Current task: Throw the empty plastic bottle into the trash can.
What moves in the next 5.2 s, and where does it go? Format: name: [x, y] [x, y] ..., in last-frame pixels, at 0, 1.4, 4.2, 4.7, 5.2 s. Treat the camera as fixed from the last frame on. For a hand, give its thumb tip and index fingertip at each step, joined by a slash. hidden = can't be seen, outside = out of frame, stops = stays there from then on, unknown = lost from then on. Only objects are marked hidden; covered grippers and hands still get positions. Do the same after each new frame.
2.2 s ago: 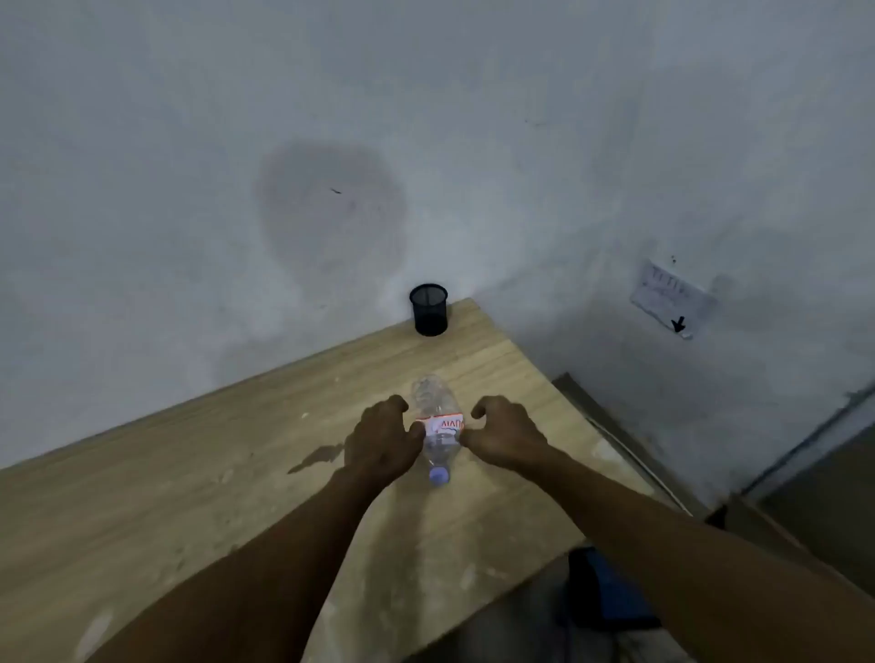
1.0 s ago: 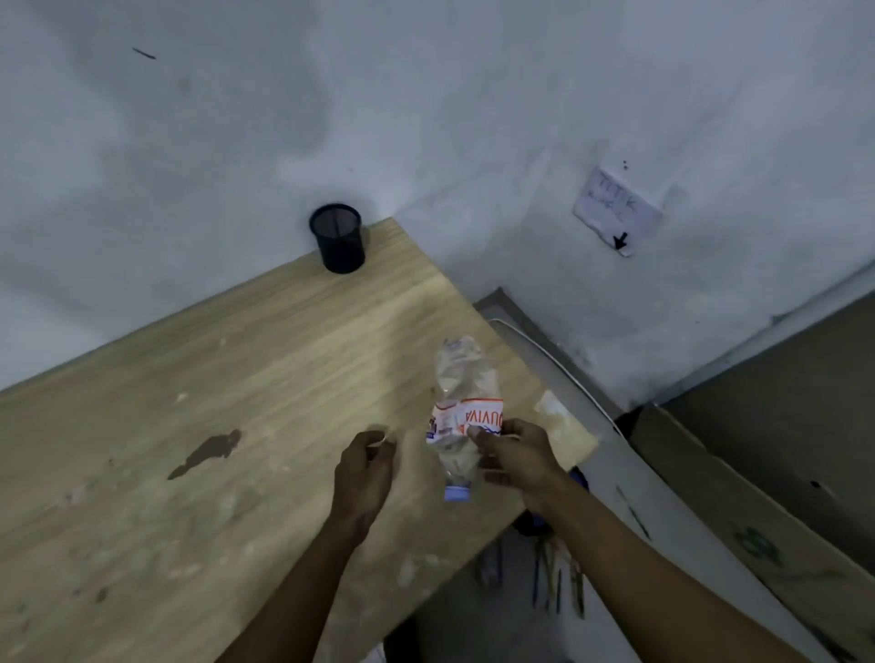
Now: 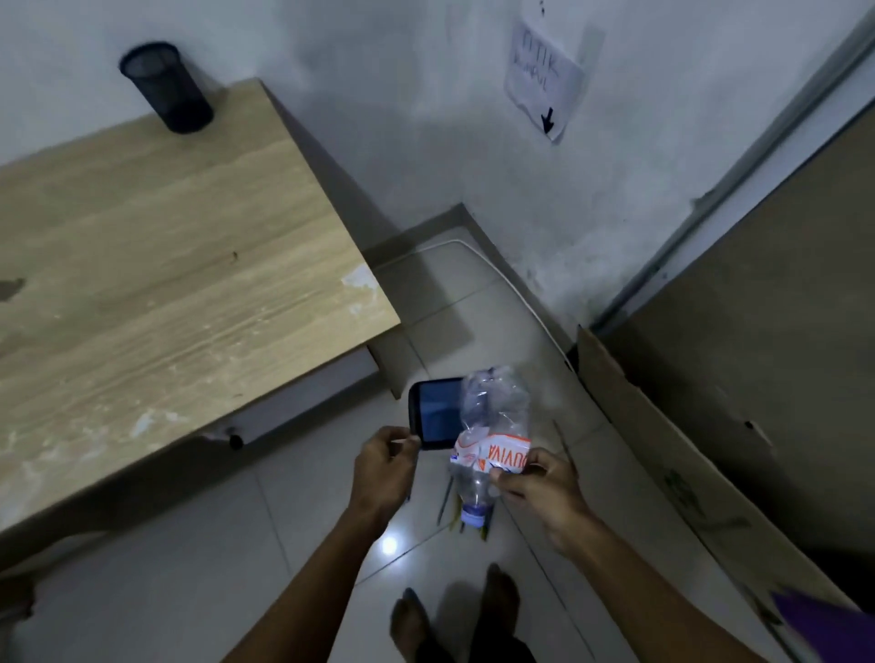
clear plastic bottle with red and white label: [489, 440] [442, 434] hidden hidden hidden
crumpled clear plastic bottle with blue cap: [400, 477] [400, 477] [454, 466] [426, 446] [431, 435]
blue trash can swing lid: [443, 411] [447, 392] [440, 395] stops
left hand: [413, 437]/[416, 436] [433, 416]/[425, 396] [420, 420]/[417, 401] stops
right hand: [491, 480]/[502, 466] [464, 439]/[466, 432] [455, 474]/[458, 461] [451, 443]/[452, 429] [433, 441]/[442, 435]

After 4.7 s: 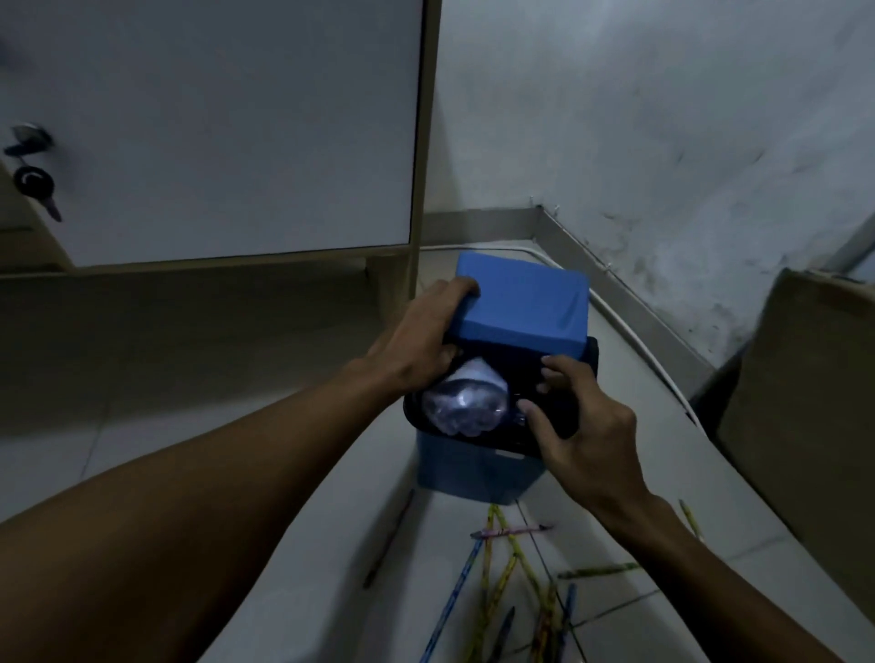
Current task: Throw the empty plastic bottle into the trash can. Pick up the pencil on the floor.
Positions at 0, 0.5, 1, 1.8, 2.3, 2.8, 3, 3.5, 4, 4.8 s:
blue trash can swing lid: [521, 303] [522, 303] [524, 306] [521, 346] [518, 356] [516, 366] stops
bunch of pink, yellow and blue pencils: [465, 591] [465, 591] [465, 591] [465, 591] [465, 591] [465, 591] [465, 591] [465, 591] [465, 591] [415, 521]
left hand: [459, 344]/[472, 294] [459, 342]/[476, 291] [474, 344]/[473, 293] [484, 342]/[472, 296] [487, 335]/[477, 297] [489, 336]/[480, 310] [488, 345]/[479, 296] [383, 373]/[386, 380] [415, 523]/[398, 519] [420, 532]/[415, 536]
right hand: [527, 405]/[544, 360] [484, 394]/[499, 405] [474, 383]/[507, 395] [482, 400]/[517, 429] [504, 413]/[532, 443] [535, 409]/[550, 391] [530, 416]/[551, 385] [522, 503]/[530, 498] [513, 519]/[512, 503] [500, 512]/[505, 518]

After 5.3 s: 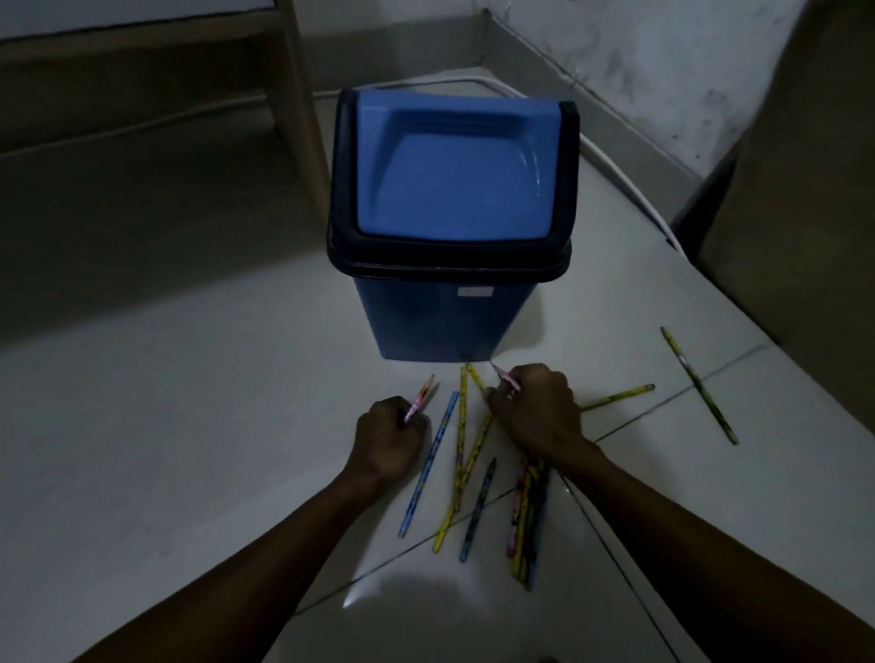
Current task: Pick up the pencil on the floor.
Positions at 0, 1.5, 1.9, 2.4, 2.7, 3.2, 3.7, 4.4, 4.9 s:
bunch of pink, yellow and blue pencils: [416, 406] [463, 389] [320, 423] [354, 458] [421, 451] [482, 468] [472, 440] [521, 455] [529, 466]
bunch of mostly yellow and blue pencils: [517, 391] [558, 428] [449, 429] [454, 488] [585, 507] [648, 510] [614, 483] [673, 485] [653, 520]
left hand: [418, 412]/[420, 422] [470, 390]/[479, 383] [356, 420]/[325, 443] [365, 435]/[362, 463] [427, 432]/[426, 453] [497, 485]/[469, 478] [478, 423]/[474, 441] [534, 457]/[502, 459] [537, 465]/[516, 454]
right hand: [493, 387]/[508, 403] [543, 407]/[539, 412] [449, 421]/[489, 415] [486, 406]/[484, 422] [546, 426]/[547, 435] [554, 459]/[573, 477] [538, 450]/[561, 465] [594, 430]/[594, 457] [555, 498]/[580, 513]

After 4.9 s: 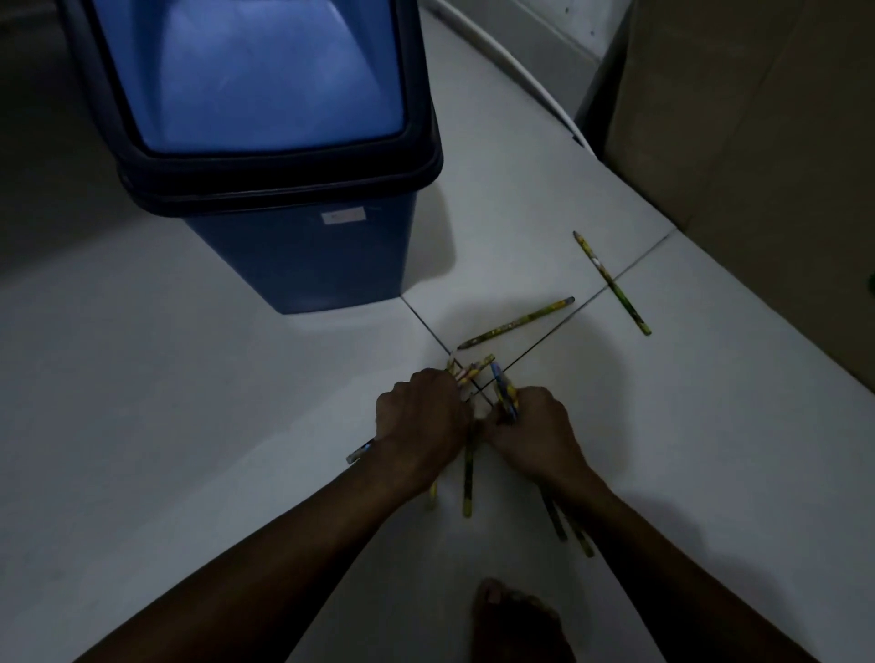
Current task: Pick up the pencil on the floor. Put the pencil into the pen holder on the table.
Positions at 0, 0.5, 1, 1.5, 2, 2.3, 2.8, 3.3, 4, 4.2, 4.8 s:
bunch of pink, yellow and blue pencils: [437, 399] [421, 408] [390, 402] [390, 377] [416, 369] [403, 362] [417, 337] [416, 223] hidden hidden hidden
bunch of mostly yellow and blue pencils: [530, 437] [555, 412] [522, 314] [536, 312] [629, 295] [623, 275] [607, 281] [659, 223] hidden hidden hidden
left hand: [460, 394]/[440, 388] [437, 396]/[425, 392] [404, 368]/[411, 394] [403, 342]/[421, 351] [433, 331]/[449, 343] [449, 323]/[427, 340] [468, 308]/[432, 325] [560, 176]/[484, 180] unknown
right hand: [482, 422]/[505, 432] [516, 367]/[515, 389] [492, 324]/[501, 324] [518, 308]/[529, 296] [600, 258]/[608, 270] [584, 263]/[622, 256] [586, 263]/[599, 263] [612, 148]/[597, 158] unknown

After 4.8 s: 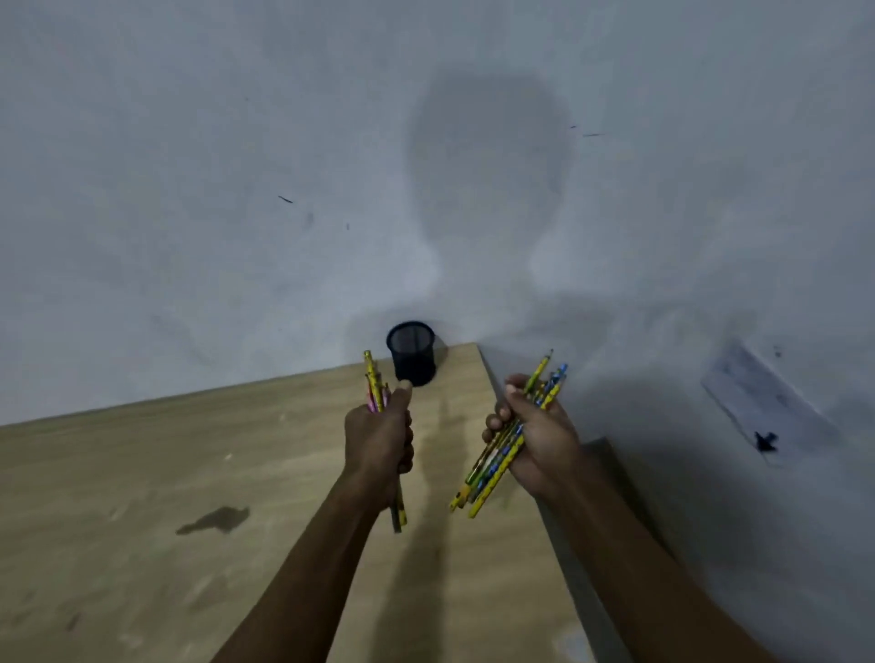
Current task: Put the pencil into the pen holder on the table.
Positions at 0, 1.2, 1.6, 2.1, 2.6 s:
bunch of pink, yellow and blue pencils: [386, 437] [392, 318] [400, 330] [394, 317] [393, 325]
bunch of mostly yellow and blue pencils: [511, 435] [424, 311] [436, 325] [424, 314] [421, 324]
left hand: [409, 385]/[395, 420] [397, 300]/[404, 320] [404, 314]/[408, 321] [409, 312]/[397, 310] [379, 343]/[383, 339]
right hand: [504, 389]/[506, 386] [408, 298]/[404, 312] [416, 321]/[423, 324] [413, 334]/[416, 316] [427, 345]/[430, 326]

